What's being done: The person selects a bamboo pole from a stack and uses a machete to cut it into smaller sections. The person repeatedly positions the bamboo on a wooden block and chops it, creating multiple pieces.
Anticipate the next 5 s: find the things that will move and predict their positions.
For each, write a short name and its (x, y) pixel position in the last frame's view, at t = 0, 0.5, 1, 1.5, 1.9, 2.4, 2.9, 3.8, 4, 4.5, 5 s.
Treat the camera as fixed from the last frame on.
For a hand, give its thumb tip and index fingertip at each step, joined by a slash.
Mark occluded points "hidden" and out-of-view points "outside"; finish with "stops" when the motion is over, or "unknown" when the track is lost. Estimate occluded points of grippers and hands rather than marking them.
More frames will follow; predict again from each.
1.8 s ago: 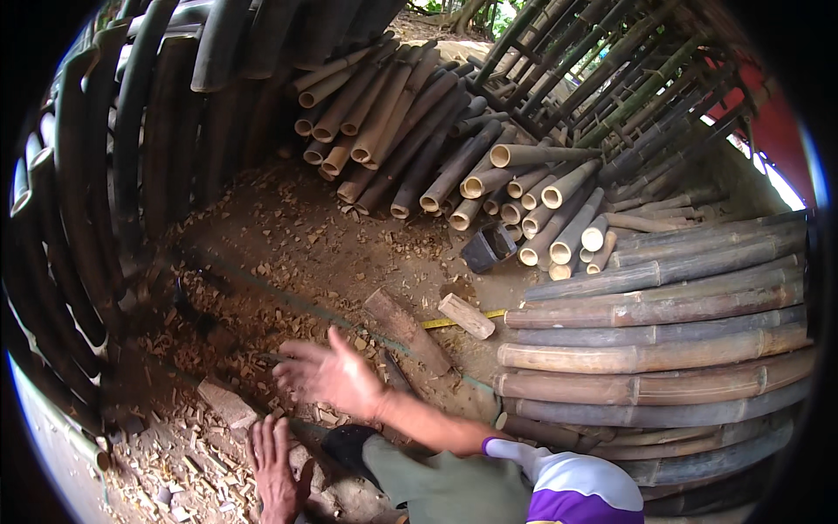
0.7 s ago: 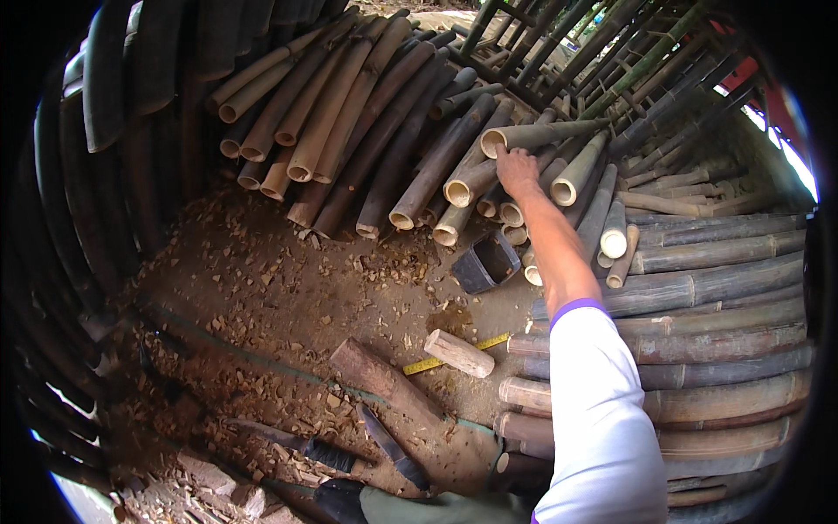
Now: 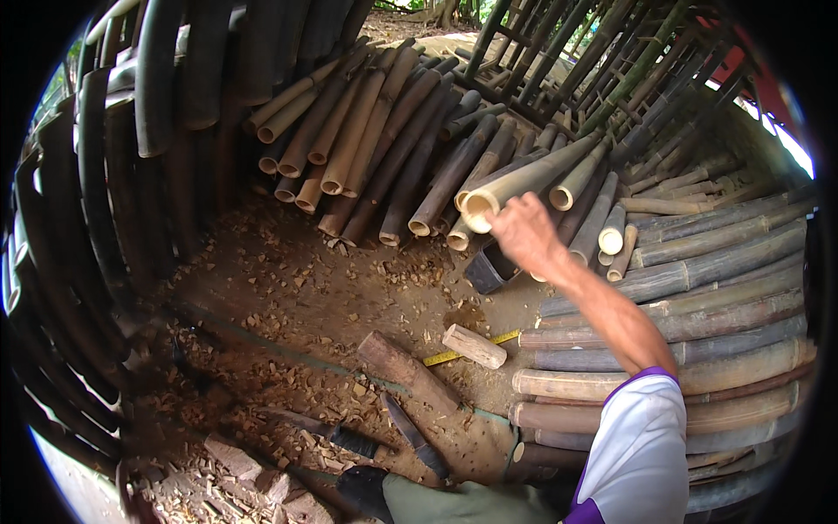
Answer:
pale green bamboo pole: (537, 176) (474, 233) (482, 212) (401, 235) (341, 310) (314, 289) (203, 380) outside outside outside outside
machete with black wrapped handle: (323, 430) (323, 430) (323, 430) (323, 430) (323, 430) (323, 430) (323, 430) (323, 430) (323, 430) (327, 420) (331, 412)
left hand: (170, 478)/(145, 449) (282, 457)/(241, 397) (286, 462)/(258, 418) (315, 368)/(242, 283) (255, 335)/(222, 291) unknown
right hand: (502, 228)/(501, 223) (353, 231)/(369, 211) (469, 229)/(444, 221) (360, 221)/(356, 242) (326, 260)/(324, 267) (480, 219)/(449, 233) (334, 258)/(319, 261) (463, 290)/(474, 270) (459, 296)/(462, 295) (319, 454)/(322, 450) (367, 442)/(365, 411)

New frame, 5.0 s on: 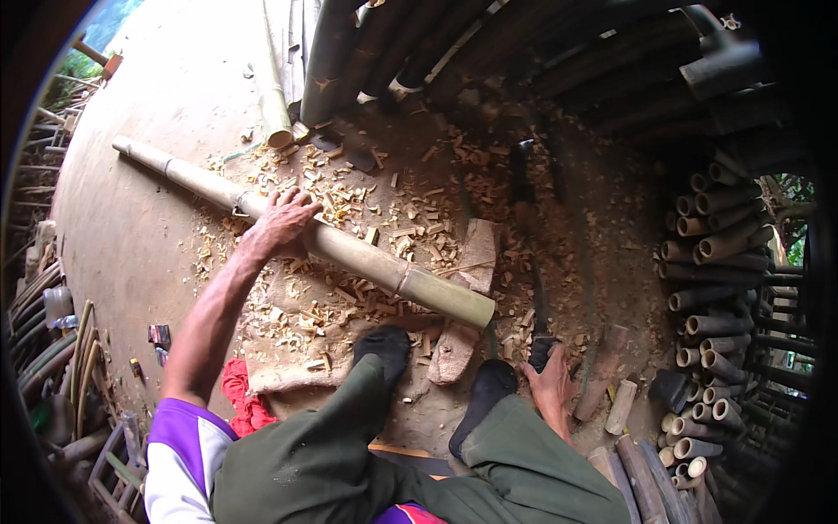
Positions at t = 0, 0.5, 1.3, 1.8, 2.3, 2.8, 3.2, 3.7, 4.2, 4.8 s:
machete with black wrapped handle: (541, 321) (575, 313) (496, 262) (553, 240) (500, 296) (499, 280) (475, 279) (492, 294) (505, 311) (491, 290)
left hand: (296, 261)/(320, 208) (311, 270)/(325, 219) (338, 240)/(339, 224) (326, 243)/(329, 223) (324, 272)/(344, 215) (331, 272)/(342, 248) (335, 266)/(343, 247) (340, 266)/(348, 243) (343, 257)/(348, 239) (344, 266)/(347, 240)
right hand: (526, 363)/(552, 349) (554, 362)/(557, 356) (506, 359)/(524, 318) (544, 363)/(560, 323) (512, 353)/(526, 328) (506, 348)/(527, 337) (495, 345)/(519, 331) (495, 349)/(519, 331) (505, 340)/(521, 325) (514, 336)/(531, 326)

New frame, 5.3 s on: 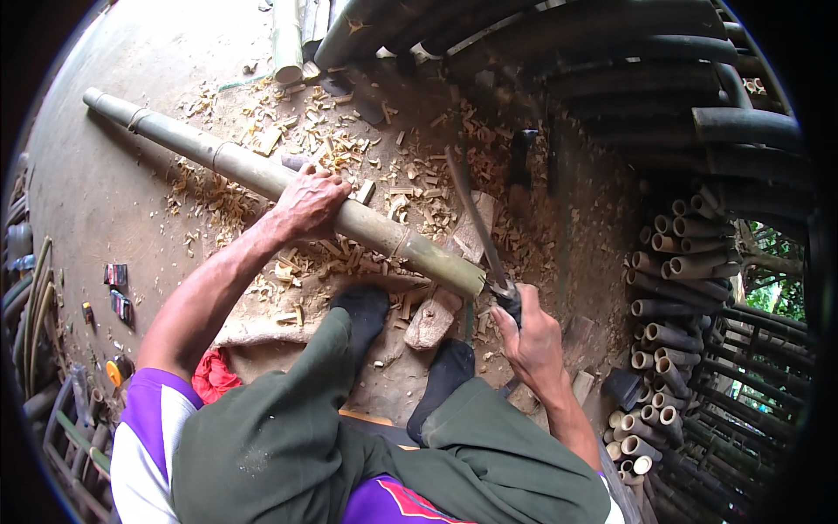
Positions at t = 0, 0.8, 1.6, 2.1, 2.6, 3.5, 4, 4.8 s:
machete with black wrapped handle: (484, 241) (485, 254) (481, 262) (484, 238) (508, 271) (506, 277) (493, 275) (504, 232)
left hand: (326, 227)/(340, 198) (328, 237)/(344, 198) (339, 226)/(346, 208) (338, 221)/(344, 205) (343, 218)/(347, 199) (344, 227)/(353, 203) (350, 222)/(357, 202) (344, 245)/(357, 204)
right hand: (494, 309)/(513, 294) (496, 313)/(515, 299) (494, 306)/(515, 301) (494, 310)/(514, 289) (498, 321)/(519, 297) (496, 312)/(515, 303) (509, 317)/(526, 313) (501, 311)/(523, 290)

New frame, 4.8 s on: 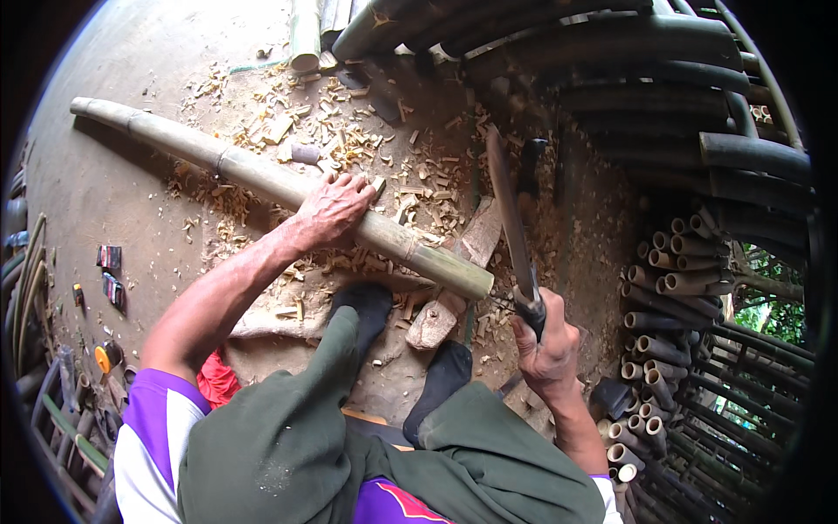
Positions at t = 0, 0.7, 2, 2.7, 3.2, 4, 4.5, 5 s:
pale green bamboo pole: (281, 183) (281, 186) (267, 177) (278, 229) (218, 159) hidden hidden hidden
machete with black wrapped handle: (516, 238) (490, 267) (529, 236) (620, 384) (597, 347) (527, 333) (380, 245) (359, 206)
left hand: (348, 240)/(365, 199) (355, 223)/(362, 207) (359, 217)/(367, 201) (184, 161)/(219, 160) unknown
right hand: (509, 316)/(530, 296) (500, 312)/(521, 305) (486, 290)/(495, 292) (554, 399)/(565, 398) (553, 380)/(555, 382) (492, 410)/(474, 380) (377, 334)/(393, 310) (365, 298)/(382, 287)

